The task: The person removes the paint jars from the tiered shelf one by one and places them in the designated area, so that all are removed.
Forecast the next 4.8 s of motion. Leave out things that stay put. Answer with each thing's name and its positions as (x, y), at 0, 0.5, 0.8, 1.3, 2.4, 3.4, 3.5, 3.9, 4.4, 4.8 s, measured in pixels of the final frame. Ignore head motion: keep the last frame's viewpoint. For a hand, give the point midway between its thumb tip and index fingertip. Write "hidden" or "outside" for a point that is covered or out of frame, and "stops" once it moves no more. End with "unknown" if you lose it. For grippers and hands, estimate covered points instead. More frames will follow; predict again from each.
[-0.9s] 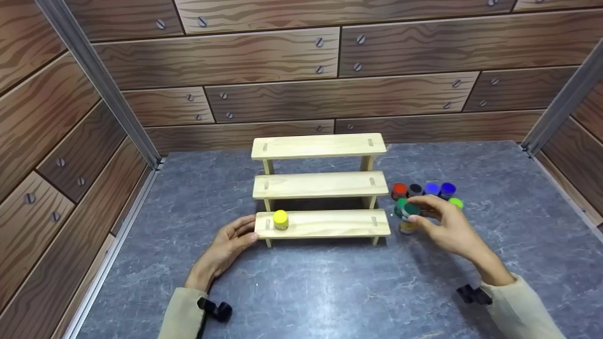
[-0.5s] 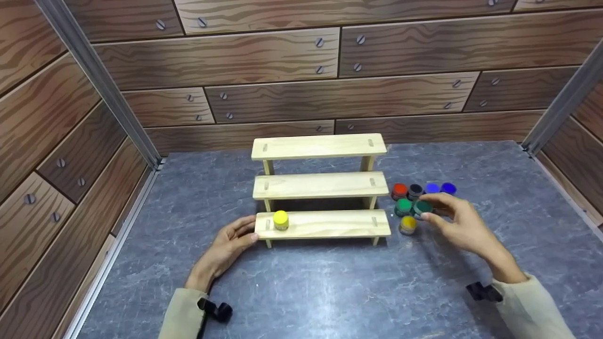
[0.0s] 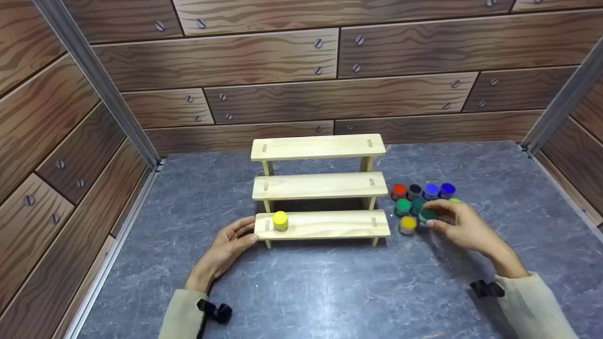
right hand: (429, 218) (428, 223) (429, 224) (430, 218) (342, 216) (297, 219) (294, 220) (284, 223) (285, 224) (294, 222)

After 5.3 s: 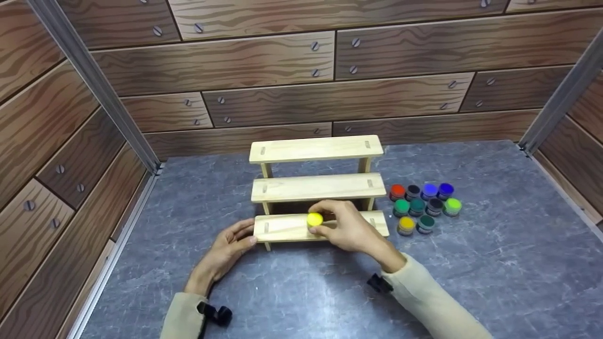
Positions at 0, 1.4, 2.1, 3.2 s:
bright yellow paint jar: (315, 221) (392, 208) (428, 206) (446, 222)
right hand: (317, 226) (391, 212) (427, 209) (446, 224)

